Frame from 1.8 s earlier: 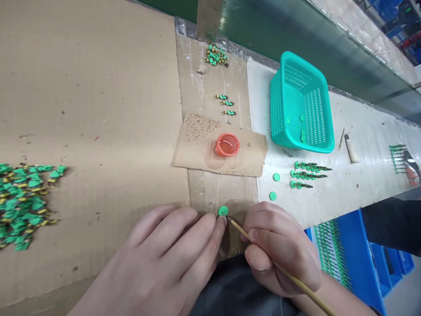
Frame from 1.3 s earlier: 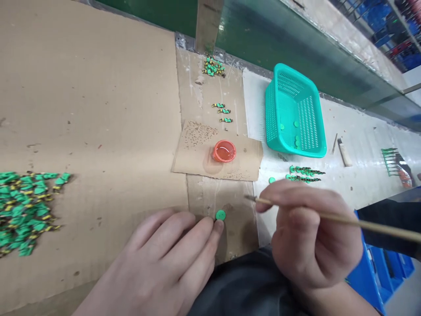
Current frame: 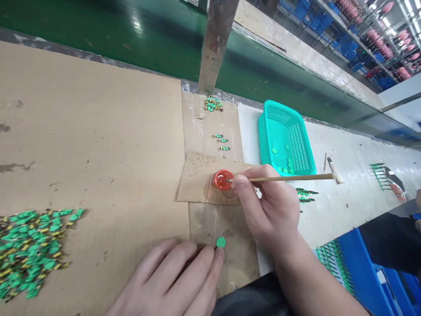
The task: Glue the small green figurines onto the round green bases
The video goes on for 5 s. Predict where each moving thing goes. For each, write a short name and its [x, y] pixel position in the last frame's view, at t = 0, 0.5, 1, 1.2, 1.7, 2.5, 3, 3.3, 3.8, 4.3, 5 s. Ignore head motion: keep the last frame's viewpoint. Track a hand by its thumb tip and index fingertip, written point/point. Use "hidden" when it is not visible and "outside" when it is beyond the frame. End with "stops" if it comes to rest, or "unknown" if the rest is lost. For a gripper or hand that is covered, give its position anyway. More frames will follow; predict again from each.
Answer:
wooden-handled glue applicator: [283, 179] [286, 298] [292, 293] [295, 293] [303, 291] [253, 257] [307, 303] [301, 281] [319, 312] outside [288, 231]
round green base: [221, 242] [221, 242] [221, 242] [221, 242] [221, 242] [226, 251] [221, 239] stops
small green figurine: hidden hidden hidden hidden hidden hidden hidden hidden [159, 274] outside [233, 251]
left hand: [210, 274]/[222, 260] [212, 290]/[223, 271] [207, 300]/[221, 279] [208, 300]/[220, 277] [209, 296]/[221, 276] [190, 309]/[210, 281] outside outside [151, 304]/[134, 247] outside [229, 257]/[231, 254]
right hand: [236, 180]/[236, 190] [248, 265]/[243, 279] [246, 261]/[239, 273] [243, 259]/[238, 272] [257, 263]/[252, 268] [241, 263]/[235, 271] [276, 295]/outside [277, 288]/[292, 304] [286, 294]/[287, 312] outside [284, 245]/[280, 220]

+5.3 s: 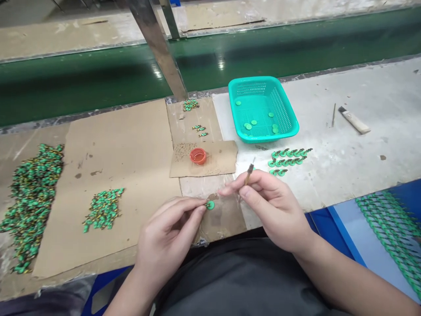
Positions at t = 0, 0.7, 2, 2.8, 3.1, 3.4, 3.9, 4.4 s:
wooden-handled glue applicator: [247, 182] [249, 194] [224, 178] [214, 183] [205, 190] [221, 188] [227, 195] [218, 197]
right hand: [237, 185]/[231, 189] [241, 202]/[235, 206] [219, 194]/[222, 197] [215, 196]/[218, 205] [215, 198]/[215, 211] [219, 200]/[218, 209] [219, 206]/[219, 211] [217, 206]/[215, 215]

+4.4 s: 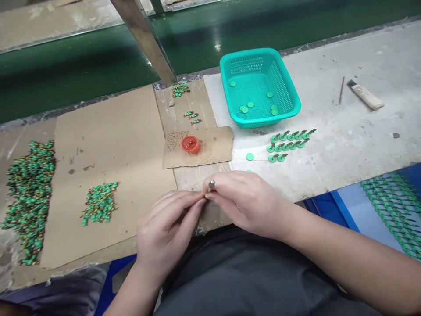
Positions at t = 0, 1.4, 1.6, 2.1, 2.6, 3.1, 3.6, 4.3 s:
wooden-handled glue applicator: [210, 187] [251, 193] [252, 194] [225, 189] [210, 189] [200, 193] [209, 178] [194, 183]
round green base: hidden [188, 237] [197, 222] [201, 200] stops
small green figurine: hidden [182, 223] [190, 211] [197, 202] hidden hidden hidden hidden
left hand: [199, 202]/[207, 200] [181, 218]/[189, 216] [191, 205]/[193, 208] [194, 205]/[200, 205] [194, 205]/[200, 207] [193, 206]/[199, 209] [194, 207]/[202, 206] [192, 207]/[198, 206]
right hand: [210, 196]/[208, 206] [236, 204]/[232, 209] [237, 204]/[232, 207] [215, 202]/[216, 208] [203, 202]/[200, 209] [200, 203]/[198, 214] [204, 193]/[204, 202] [198, 194]/[195, 205]

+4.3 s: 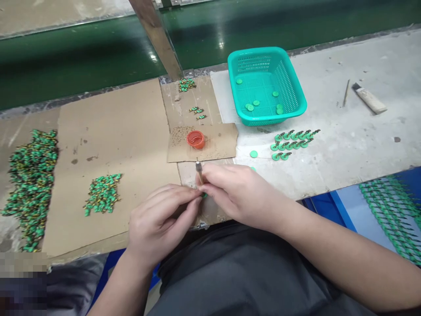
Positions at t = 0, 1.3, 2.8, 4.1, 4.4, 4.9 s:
wooden-handled glue applicator: [200, 176] [371, 217] [251, 176] [210, 89] [210, 112] [204, 115]
round green base: [204, 194] [294, 151] [290, 157] stops
small green figurine: hidden [297, 146] [294, 154] stops
left hand: [196, 199]/[203, 199] [298, 143]/[296, 147] [186, 212]/[195, 220] [210, 204]/[210, 186] stops
right hand: [204, 186]/[201, 197] [345, 218]/[346, 219] [237, 178]/[234, 184] [177, 117]/[184, 130] [178, 129]/[191, 144] [176, 130]/[190, 144]

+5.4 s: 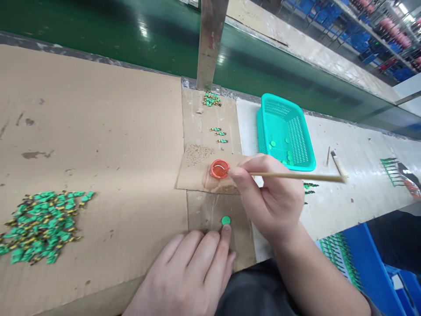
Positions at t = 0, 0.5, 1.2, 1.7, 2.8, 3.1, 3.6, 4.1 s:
wooden-handled glue applicator: [284, 176] [279, 197] [290, 278] [286, 276] [297, 167] [270, 160] [271, 163] [286, 191]
right hand: [232, 171]/[239, 191] [247, 189]/[248, 205] [247, 250]/[241, 252] [242, 246]/[238, 251] [243, 169]/[244, 186] [230, 161]/[234, 181] [234, 163]/[237, 183] [254, 185]/[254, 198]

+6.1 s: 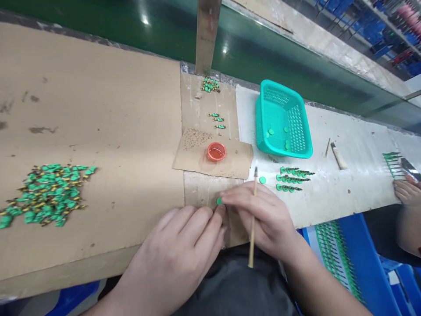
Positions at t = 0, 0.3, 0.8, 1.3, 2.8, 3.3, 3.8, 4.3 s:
wooden-handled glue applicator: [253, 218] [251, 226] [265, 243] [265, 244] [307, 291] [282, 235] [297, 206] [296, 203]
round green base: [220, 201] [226, 208] [232, 221] [228, 211] stops
small green figurine: hidden hidden hidden hidden [255, 269] [234, 238] [235, 216] [235, 214]
left hand: [216, 229]/[218, 220] [219, 234]/[223, 226] [63, 137]/[68, 146] outside [266, 286]/[237, 260] [244, 248]/[219, 235] [235, 220]/[232, 218] [234, 215]/[230, 215]
right hand: [235, 204]/[219, 202] [235, 214]/[226, 220] [246, 239]/[240, 236] [250, 236]/[244, 235] [261, 282]/[260, 290] [278, 236]/[268, 195] [295, 206]/[281, 208] [291, 205]/[288, 204]

